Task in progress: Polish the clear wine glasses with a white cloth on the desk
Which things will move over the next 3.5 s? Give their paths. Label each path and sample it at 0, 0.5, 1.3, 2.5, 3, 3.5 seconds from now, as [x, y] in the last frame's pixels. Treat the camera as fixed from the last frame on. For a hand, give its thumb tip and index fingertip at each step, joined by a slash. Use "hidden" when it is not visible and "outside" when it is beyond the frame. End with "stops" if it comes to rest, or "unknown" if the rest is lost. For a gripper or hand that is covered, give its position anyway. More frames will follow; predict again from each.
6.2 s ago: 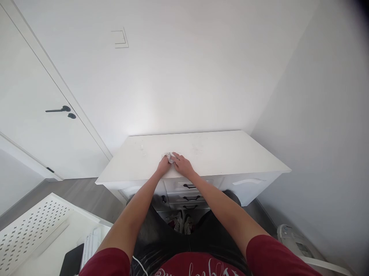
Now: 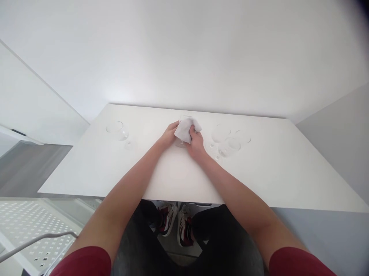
white cloth: [187, 130] [188, 126] [188, 121] [190, 123] [182, 125] [183, 125]
clear wine glass: [182, 135] [180, 130] [182, 125] [182, 128] [178, 129] [178, 130]
left hand: [184, 123]/[188, 125] [179, 116]/[185, 120] [175, 114]/[183, 117] [171, 114]/[182, 120] [174, 115]/[180, 118] [178, 116]/[181, 122]
right hand: [193, 124]/[188, 125] [190, 130]/[193, 118] [189, 126]/[189, 117] [193, 128]/[190, 122] [188, 128]/[185, 125] [187, 128]/[185, 127]

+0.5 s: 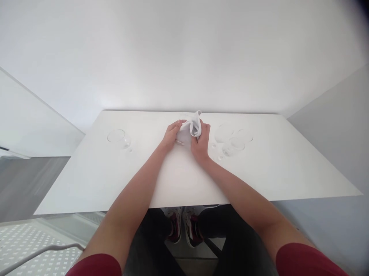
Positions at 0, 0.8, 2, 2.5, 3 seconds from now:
left hand: [181, 119]/[186, 123] [177, 118]/[184, 120] [172, 117]/[182, 122] [174, 118]/[181, 121] [179, 119]/[182, 125]
right hand: [194, 133]/[195, 120] [192, 129]/[191, 119] [196, 130]/[193, 125] [190, 131]/[188, 128] [190, 131]/[188, 130]

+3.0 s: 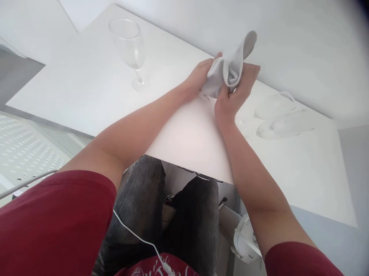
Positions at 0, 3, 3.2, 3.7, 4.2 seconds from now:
white cloth: [229, 69] [216, 66] [218, 65] [248, 62] [207, 82]
clear wine glass: [212, 80] hidden hidden [224, 62] [217, 49]
left hand: [223, 53]/[221, 67] [221, 52]/[222, 60] unknown
right hand: [231, 78]/[230, 74] [227, 80]/[223, 54] [227, 78]/[228, 50] [253, 75]/[269, 42] [217, 77]/[207, 79]

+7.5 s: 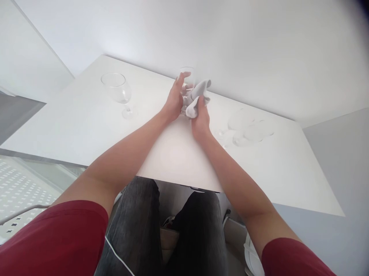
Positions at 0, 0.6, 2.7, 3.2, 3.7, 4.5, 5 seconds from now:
white cloth: [196, 99] [194, 104] [197, 102] [198, 104] [202, 103] [200, 106] [200, 107]
clear wine glass: [186, 83] [191, 87] [194, 89] [194, 87] [190, 86] [191, 80] [180, 89]
left hand: [180, 72]/[191, 75] [184, 76]/[195, 81] [185, 77]/[195, 83] [185, 78]/[196, 85] [181, 78]/[190, 76] [180, 74]/[186, 68] [181, 80]/[182, 75]
right hand: [202, 95]/[194, 94] [190, 101]/[192, 99] [189, 103]/[196, 94] [190, 103]/[196, 94] [200, 99]/[200, 96] [203, 95]/[197, 102] unknown

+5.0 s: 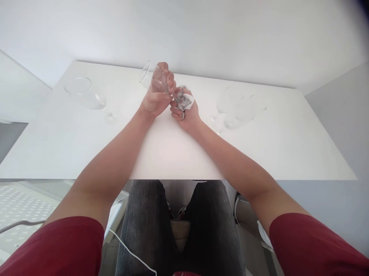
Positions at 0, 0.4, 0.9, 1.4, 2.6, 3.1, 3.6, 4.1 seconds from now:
white cloth: [182, 97] [182, 98] [187, 99] [184, 96] [181, 100] [178, 94] [171, 98] [155, 116]
clear wine glass: [158, 81] [158, 82] [158, 83] [157, 78] [159, 77] [161, 70] [164, 74] [165, 77]
left hand: [156, 71]/[156, 65] [161, 72]/[159, 67] [166, 79]/[162, 73] [163, 74]/[160, 67] [165, 76]/[166, 67] [141, 60]/[164, 65] [150, 58]/[168, 70] [161, 64]/[169, 64]

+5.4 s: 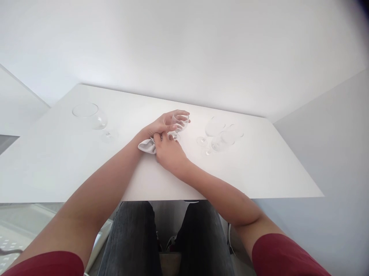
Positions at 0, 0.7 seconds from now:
white cloth: [148, 146] [164, 147]
clear wine glass: [180, 125] [209, 142]
right hand: [162, 146]/[158, 137] [177, 152]/[176, 145]

